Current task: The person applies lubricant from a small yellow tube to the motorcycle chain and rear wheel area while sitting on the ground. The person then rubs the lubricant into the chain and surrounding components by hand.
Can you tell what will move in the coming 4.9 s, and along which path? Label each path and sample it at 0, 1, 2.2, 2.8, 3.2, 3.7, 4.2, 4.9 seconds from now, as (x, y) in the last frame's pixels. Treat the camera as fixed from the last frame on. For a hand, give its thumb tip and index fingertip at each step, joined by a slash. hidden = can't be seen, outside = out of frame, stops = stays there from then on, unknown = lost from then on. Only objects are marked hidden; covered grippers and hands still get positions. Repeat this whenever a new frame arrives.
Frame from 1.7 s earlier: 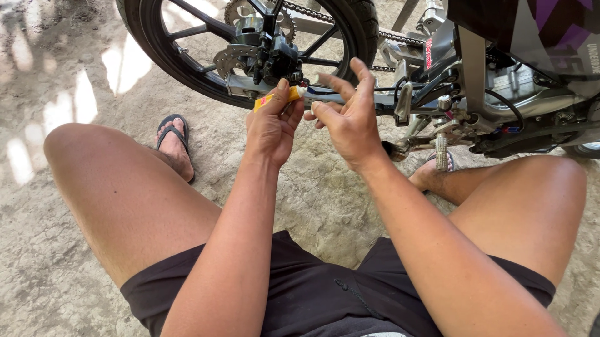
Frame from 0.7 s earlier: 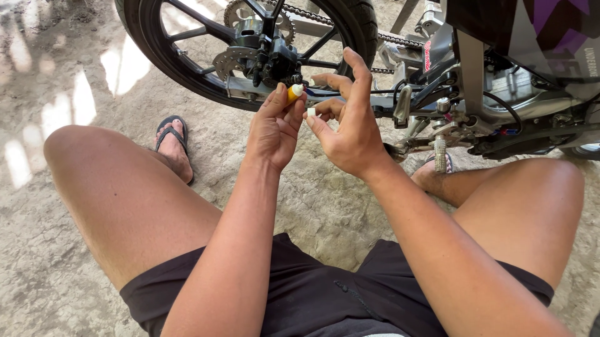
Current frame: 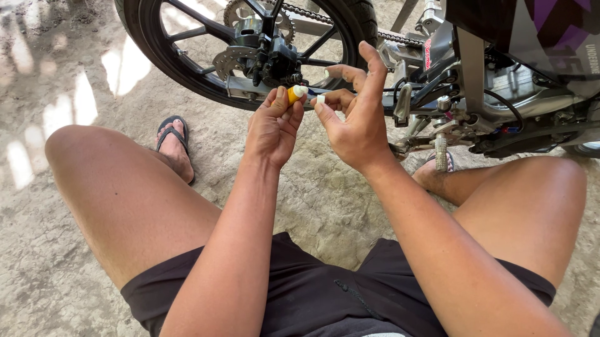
left hand: (281, 88)/(286, 89) (279, 86)/(289, 85) (285, 84)/(283, 83) (286, 83)/(276, 79) (286, 86)/(281, 84) (284, 87)/(289, 88) stops
right hand: (319, 102)/(361, 47) (316, 105)/(347, 58) (324, 93)/(358, 55) (329, 98)/(356, 67) (339, 90)/(365, 62) (336, 89)/(363, 58) (330, 88)/(359, 53) (327, 90)/(358, 51)

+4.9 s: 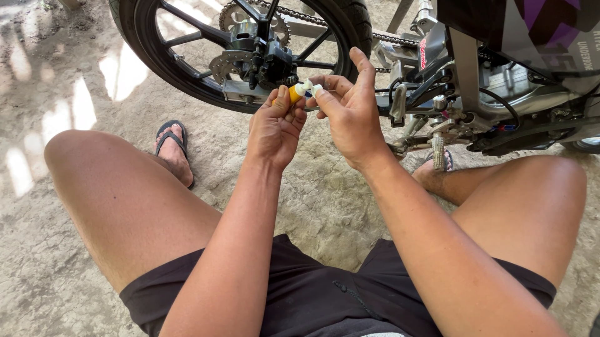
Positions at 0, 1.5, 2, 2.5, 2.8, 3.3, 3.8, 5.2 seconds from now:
right hand: (322, 91)/(352, 51) (321, 89)/(353, 45) (321, 84)/(353, 45) (320, 87)/(353, 45) (319, 87)/(350, 43) (319, 87)/(351, 42) (321, 87)/(353, 42) (318, 90)/(348, 38)

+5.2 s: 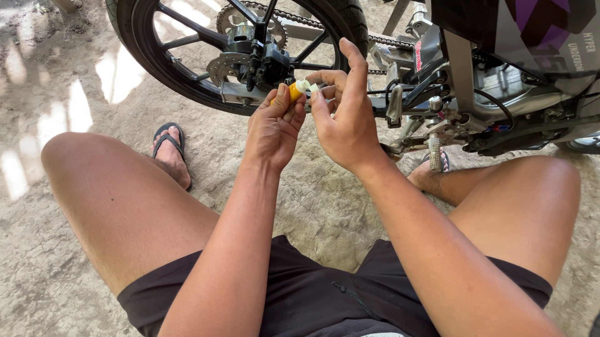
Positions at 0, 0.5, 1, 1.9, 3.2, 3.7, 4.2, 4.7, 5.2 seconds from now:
small white tube cap: (314, 89) (314, 88) (317, 84) (315, 84) (320, 76) (321, 73) (306, 91) (307, 100) (310, 105)
left hand: (280, 85)/(287, 88) (281, 85)/(286, 87) (283, 86)/(287, 88) (284, 85)/(291, 85) (285, 85)/(293, 86) (277, 82)/(290, 85) (270, 87)/(281, 85) (274, 86)/(278, 84) (274, 88)/(268, 80)
right hand: (314, 94)/(342, 42) (316, 94)/(343, 41) (320, 88)/(349, 40) (319, 86)/(346, 40) (323, 79)/(353, 26) (323, 77)/(364, 22) (311, 89)/(348, 43) (313, 99)/(350, 47) (317, 102)/(357, 47)

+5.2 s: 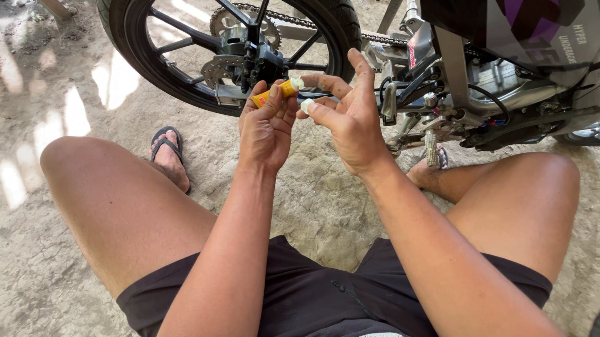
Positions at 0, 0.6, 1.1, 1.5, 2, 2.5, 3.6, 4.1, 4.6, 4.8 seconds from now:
small yellow tube: (275, 94) (285, 98) (285, 98) (292, 101) (290, 101) (297, 113) (255, 134) (158, 159) (143, 155) (144, 153)
small white tube cap: (307, 106) (314, 87) (314, 89) (315, 93) (319, 90) (318, 102) (267, 125) (152, 154) (135, 152) (135, 150)
left hand: (270, 90)/(264, 82) (281, 93)/(277, 86) (287, 94)/(278, 88) (287, 96)/(273, 101) (296, 102)/(282, 81) (302, 118)/(299, 108) (267, 139)/(254, 131) (163, 146)/(167, 148) (140, 146)/(150, 141) (141, 145)/(151, 140)
right hand: (313, 103)/(352, 48) (312, 94)/(358, 23) (316, 95)/(355, 27) (315, 96)/(363, 18) (322, 80)/(375, 15) (321, 89)/(375, 25) (260, 112)/(294, 52) (270, 165)/(257, 154) (245, 153)/(237, 141) (243, 151)/(233, 140)

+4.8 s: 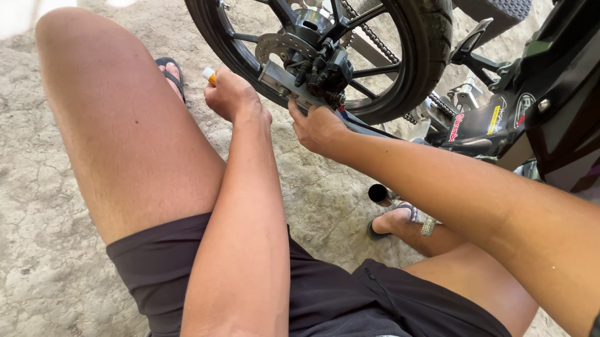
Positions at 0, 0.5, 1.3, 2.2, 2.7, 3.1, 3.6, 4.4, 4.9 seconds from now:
small yellow tube: (216, 81) (216, 78) (220, 83) (226, 82) (231, 81) (231, 79) (230, 77) (222, 76) (227, 74)
small white tube cap: (208, 73) (208, 68) (213, 75) (219, 73) (224, 72) (224, 71) (223, 68) (214, 67) (220, 65)
left hand: (223, 72)/(228, 71) (222, 68)/(230, 68) (231, 76)/(234, 73) (236, 75)/(240, 73) (240, 73)/(244, 71) (241, 72)/(245, 72) (240, 68)/(243, 65) (233, 69)/(236, 65) (238, 67)/(242, 65)
right hand: (312, 131)/(303, 115) (314, 137)/(310, 121) (336, 155)/(330, 139) (355, 162)/(353, 147) (356, 162)/(351, 143) (364, 170)/(356, 149) (367, 153)/(354, 135) (377, 151)/(360, 133) (386, 153)/(361, 140)

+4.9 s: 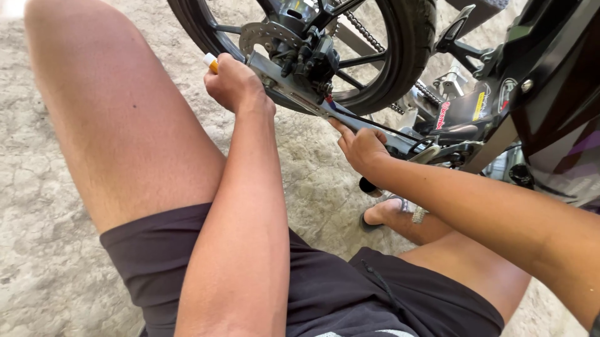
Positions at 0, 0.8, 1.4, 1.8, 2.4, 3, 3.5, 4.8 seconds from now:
small yellow tube: (217, 69) (211, 73) (212, 78) (214, 79) (210, 77) (209, 79) (206, 77) (209, 70)
small white tube cap: (210, 60) (204, 63) (204, 68) (206, 70) (203, 68) (202, 69) (198, 67) (202, 60)
left hand: (228, 62)/(232, 60) (222, 65)/(227, 63) (221, 67)/(225, 69) (221, 67)/(226, 68) (218, 67)/(222, 67) (217, 67)/(222, 68) (214, 65)/(218, 66) (217, 58)/(221, 59)
right hand: (375, 149)/(351, 136) (356, 153)/(346, 133) (327, 151)/(319, 130) (326, 148)/(316, 126) (321, 142)/(311, 122) (273, 117)/(280, 69) (282, 126)/(285, 81) (322, 133)/(310, 115)

